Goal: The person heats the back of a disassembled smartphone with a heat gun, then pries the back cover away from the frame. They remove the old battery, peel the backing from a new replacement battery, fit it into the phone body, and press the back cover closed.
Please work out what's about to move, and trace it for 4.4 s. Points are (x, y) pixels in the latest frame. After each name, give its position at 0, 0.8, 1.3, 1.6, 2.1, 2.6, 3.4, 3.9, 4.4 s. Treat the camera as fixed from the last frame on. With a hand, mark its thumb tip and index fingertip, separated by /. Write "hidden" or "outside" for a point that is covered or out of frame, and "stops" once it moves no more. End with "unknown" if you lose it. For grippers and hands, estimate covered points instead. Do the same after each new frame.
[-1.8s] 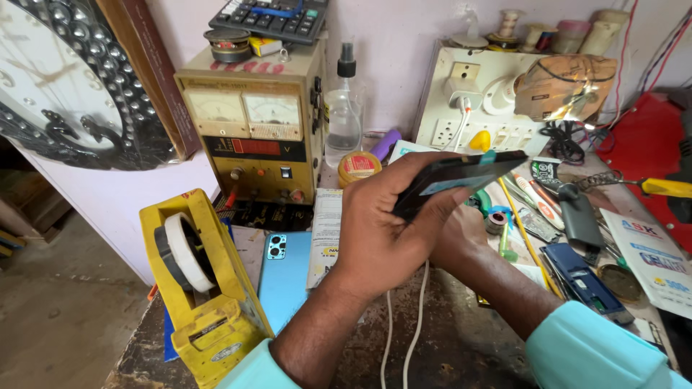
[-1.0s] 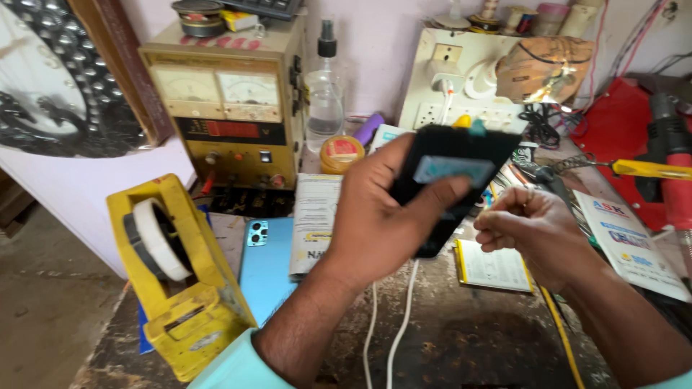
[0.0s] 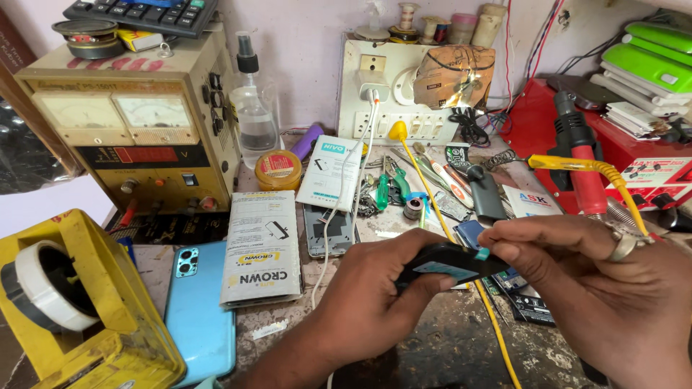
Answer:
black phone with Vivo screen sticker: (450, 266) (450, 269) (451, 265) (448, 261) (451, 264) (443, 261) (434, 261) (439, 265) (439, 267)
left hand: (448, 281)/(448, 254) (447, 288)/(451, 259) (452, 286)/(442, 224) (445, 283)/(441, 232) (446, 280)/(447, 236) (438, 283)/(443, 235) (436, 281)/(437, 236) (439, 285)/(436, 242) (441, 287)/(441, 245)
right hand: (516, 248)/(508, 229) (489, 268)/(501, 248) (486, 262)/(501, 246) (484, 253)/(494, 249) (482, 252)/(491, 250) (472, 253)/(487, 234) (464, 262)/(472, 237) (467, 263)/(464, 241) (465, 262)/(460, 244)

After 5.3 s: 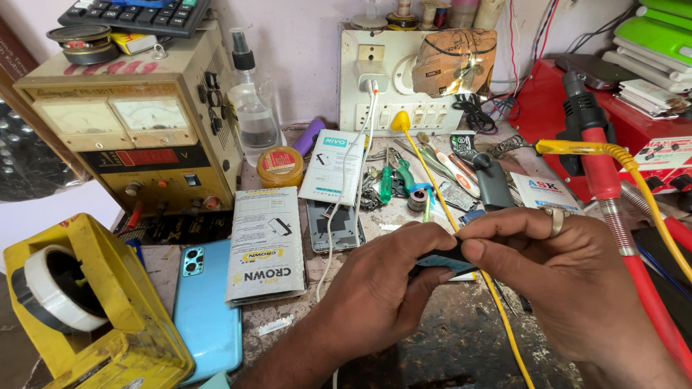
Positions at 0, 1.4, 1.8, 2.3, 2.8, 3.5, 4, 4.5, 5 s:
black phone with Vivo screen sticker: (446, 260) (446, 267) (450, 269) (445, 271) (445, 269) (451, 266) (446, 269) (443, 273) (436, 281)
left hand: (446, 277)/(444, 237) (452, 286)/(448, 231) (458, 288)/(447, 235) (453, 291)/(446, 241) (455, 287)/(444, 237) (461, 288)/(448, 233) (459, 291)/(447, 234) (459, 263)/(453, 239) (458, 265)/(456, 255)
right hand: (475, 252)/(469, 231) (482, 256)/(486, 240) (484, 265)/(484, 245) (478, 271)/(482, 248) (479, 263)/(481, 241) (486, 259)/(491, 242) (480, 264)/(488, 245) (481, 270)/(491, 249) (477, 286)/(491, 259)

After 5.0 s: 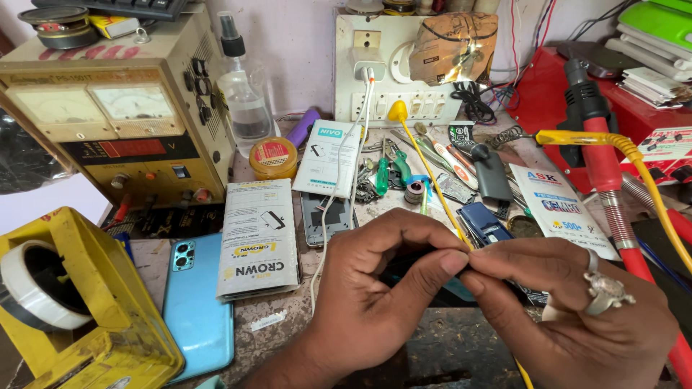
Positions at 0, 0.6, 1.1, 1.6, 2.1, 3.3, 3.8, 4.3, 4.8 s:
black phone with Vivo screen sticker: (432, 276) (435, 276) (444, 275) (443, 277) (443, 278) (467, 281) (423, 265) (389, 260) (345, 210)
left hand: (455, 259)/(454, 249) (446, 259)/(449, 244) (453, 267)/(460, 245) (461, 269)/(469, 249) (463, 273)/(466, 256) (460, 269)/(466, 245) (409, 240)/(415, 221) (369, 246)/(376, 221) (324, 186)/(316, 172)
right hand: (474, 280)/(489, 253) (473, 277)/(483, 248) (488, 280)/(497, 256) (484, 282)/(501, 257) (487, 285)/(501, 260) (549, 243)/(537, 236) (462, 290)/(480, 292) (452, 296)/(458, 288) (540, 208)/(536, 199)

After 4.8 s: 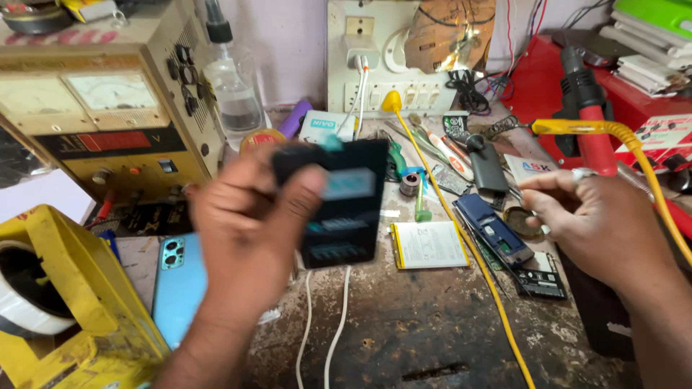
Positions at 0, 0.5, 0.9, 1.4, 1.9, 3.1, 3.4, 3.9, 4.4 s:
black phone with Vivo screen sticker: (339, 203) (455, 284) (358, 213) (393, 239) (409, 273) (372, 218) (375, 219) (379, 230) (375, 223)
small black printed packet: (454, 125) (454, 125) (454, 125) (447, 133) (434, 169) (343, 157) (331, 158) (327, 161) (323, 158)
thin metal blade: (516, 187) hidden hidden hidden hidden (419, 191) (418, 190) (416, 191) (410, 190)
left hand: (317, 178)/(309, 164) (452, 295)/(454, 271) (342, 193)/(335, 170) (366, 207)/(372, 178) (396, 240)/(408, 220) (349, 197)/(351, 179) (345, 199)/(346, 180) (336, 196)/(342, 182) (331, 193)/(335, 176)
right hand: (534, 198)/(529, 189) (510, 188)/(503, 182) (466, 140)/(473, 136) (468, 159)/(471, 140) (437, 205)/(436, 163) (419, 211)/(418, 237) (422, 208)/(415, 232) (423, 209)/(421, 218) (424, 207)/(411, 189)

